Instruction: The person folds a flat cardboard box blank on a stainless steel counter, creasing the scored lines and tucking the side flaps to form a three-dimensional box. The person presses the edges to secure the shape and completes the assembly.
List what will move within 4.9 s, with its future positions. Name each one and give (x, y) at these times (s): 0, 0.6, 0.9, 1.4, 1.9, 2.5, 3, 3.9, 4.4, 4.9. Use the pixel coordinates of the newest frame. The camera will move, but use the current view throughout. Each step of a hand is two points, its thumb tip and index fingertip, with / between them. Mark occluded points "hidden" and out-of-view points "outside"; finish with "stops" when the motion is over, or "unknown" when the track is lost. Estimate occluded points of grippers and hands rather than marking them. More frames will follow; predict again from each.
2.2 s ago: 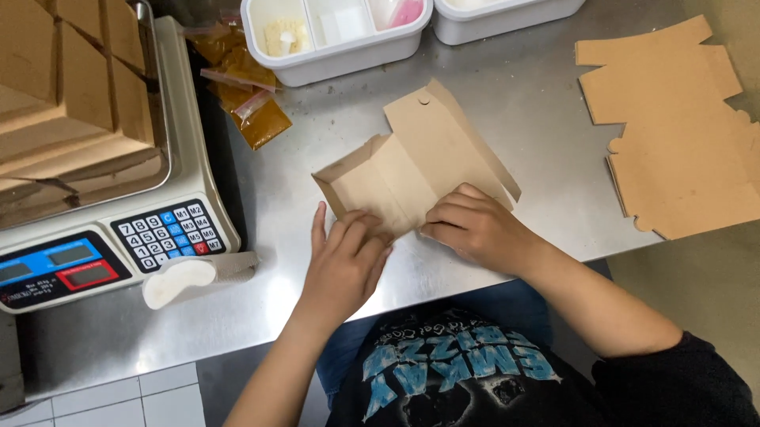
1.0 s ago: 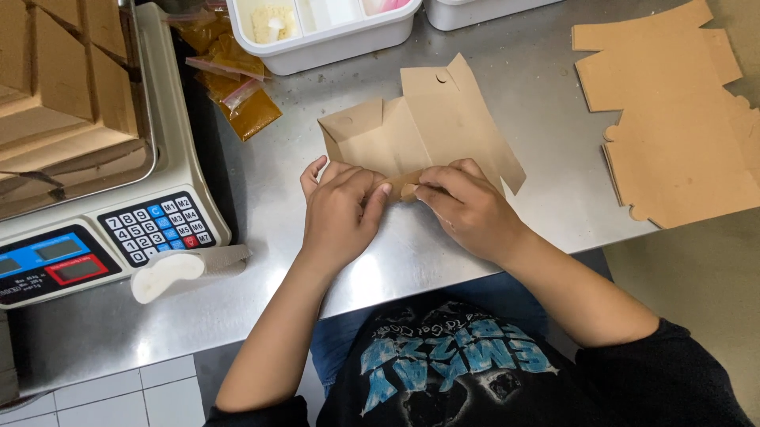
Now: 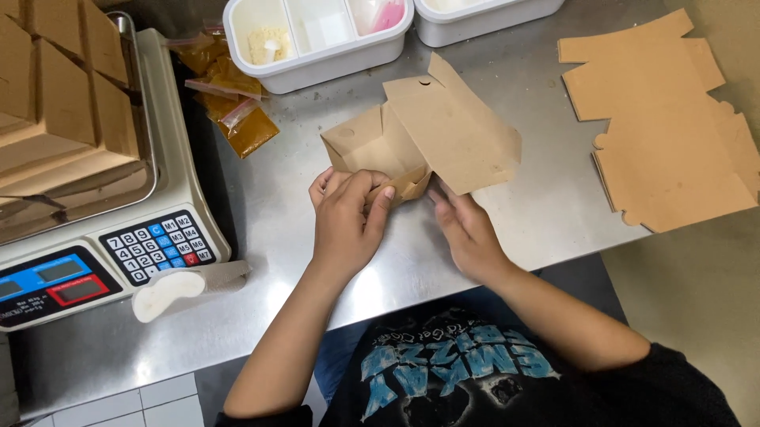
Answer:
brown cardboard box with lid: (416, 142) (425, 145) (429, 141) (434, 136) (421, 172) (388, 127) (396, 131) (391, 127) stops
left hand: (390, 191)/(390, 191) (406, 194)/(409, 191) (414, 194)/(414, 191) (434, 214)/(433, 197) (360, 216)/(378, 191) (376, 181)/(322, 160) (367, 161)/(377, 134) (375, 155)/(383, 158) (373, 159)/(380, 159) (373, 161)/(377, 148)
right hand: (439, 202)/(435, 169) (438, 185)/(420, 181) (445, 185)/(425, 192) (443, 186)/(437, 188) (478, 159)/(460, 148) (433, 104)/(426, 93) (431, 119)/(443, 112) (404, 154)/(396, 158) (404, 153)/(392, 149) (404, 154)/(392, 150)

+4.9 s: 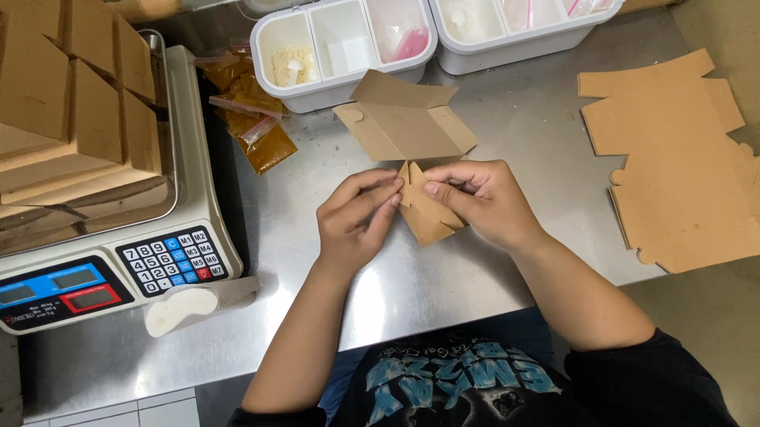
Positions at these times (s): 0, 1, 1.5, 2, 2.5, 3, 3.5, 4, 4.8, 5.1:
brown cardboard box with lid: (416, 160) (417, 164) (431, 169) (433, 167) (426, 179) (423, 186) (425, 198) (437, 245) (420, 198) (419, 202)
left hand: (397, 192)/(402, 181) (407, 195)/(401, 181) (408, 196)/(397, 187) (393, 180)/(397, 185) (374, 184)/(380, 189) (347, 174)/(324, 155) (466, 255)/(480, 230) (376, 266)/(383, 261) (445, 254)/(454, 233) (441, 263)/(450, 243)
right hand: (427, 185)/(415, 181) (422, 193)/(408, 187) (420, 206)/(404, 203) (405, 216)/(400, 196) (483, 136)/(489, 115) (485, 151)/(498, 117) (495, 160)/(503, 165) (497, 166)/(510, 124) (478, 182)/(479, 161) (499, 217)/(500, 175)

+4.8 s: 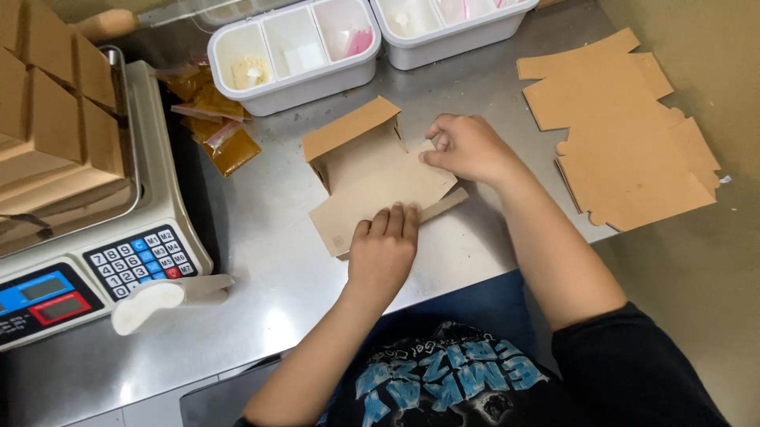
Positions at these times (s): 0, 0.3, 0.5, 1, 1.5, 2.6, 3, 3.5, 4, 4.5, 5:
left hand: (407, 230)/(412, 208) (403, 238)/(410, 218) (411, 239)/(406, 220) (419, 240)/(404, 214) (430, 216)/(411, 177) (419, 212)/(405, 173) stops
right hand: (429, 157)/(430, 139) (450, 186)/(448, 148) (452, 200)/(452, 159) (410, 232)/(416, 171) (441, 231)/(443, 152) (437, 222)/(441, 170) (424, 167)/(431, 127) (447, 209)/(454, 160) (428, 189)/(430, 144) (429, 215)/(436, 163) (430, 183)/(429, 117)

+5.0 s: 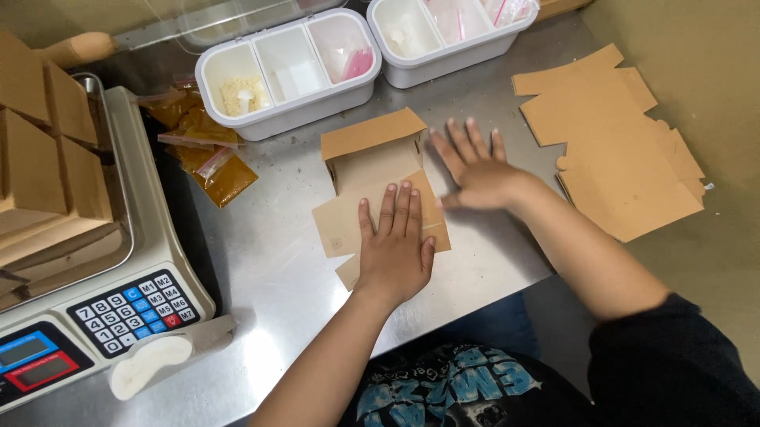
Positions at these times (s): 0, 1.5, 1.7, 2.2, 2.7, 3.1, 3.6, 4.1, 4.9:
left hand: (432, 237)/(415, 196) (435, 237)/(417, 196) (435, 238)/(416, 196) (434, 236)/(416, 196) (434, 235)/(416, 194) (434, 236)/(417, 195) (435, 236)/(417, 195) (435, 238)/(417, 197) (417, 262)/(370, 210)
right hand: (439, 202)/(434, 135) (432, 191)/(427, 148) (422, 170)/(427, 133) (436, 205)/(430, 161) (444, 239)/(437, 186) (422, 167)/(427, 128) (446, 223)/(439, 177) (441, 222)/(430, 173) (421, 243)/(413, 200)

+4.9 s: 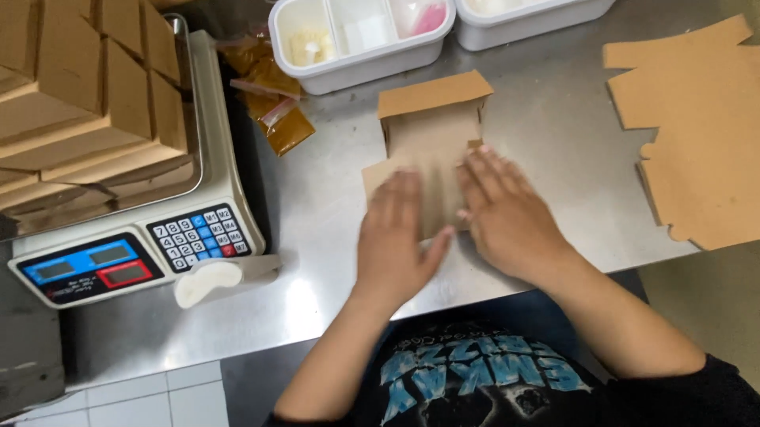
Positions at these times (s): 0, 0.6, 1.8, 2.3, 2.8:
brown cardboard box with lid: (432, 160) (428, 157) (444, 149) stops
left hand: (453, 233)/(413, 174) (374, 226)/(346, 203) (446, 236)/(415, 183) (415, 196)/(412, 181) (435, 212)/(420, 189)
right hand: (461, 215)/(460, 171) (417, 243)/(431, 174) (505, 196)/(504, 148) (458, 224)/(469, 173) (439, 232)/(428, 184)

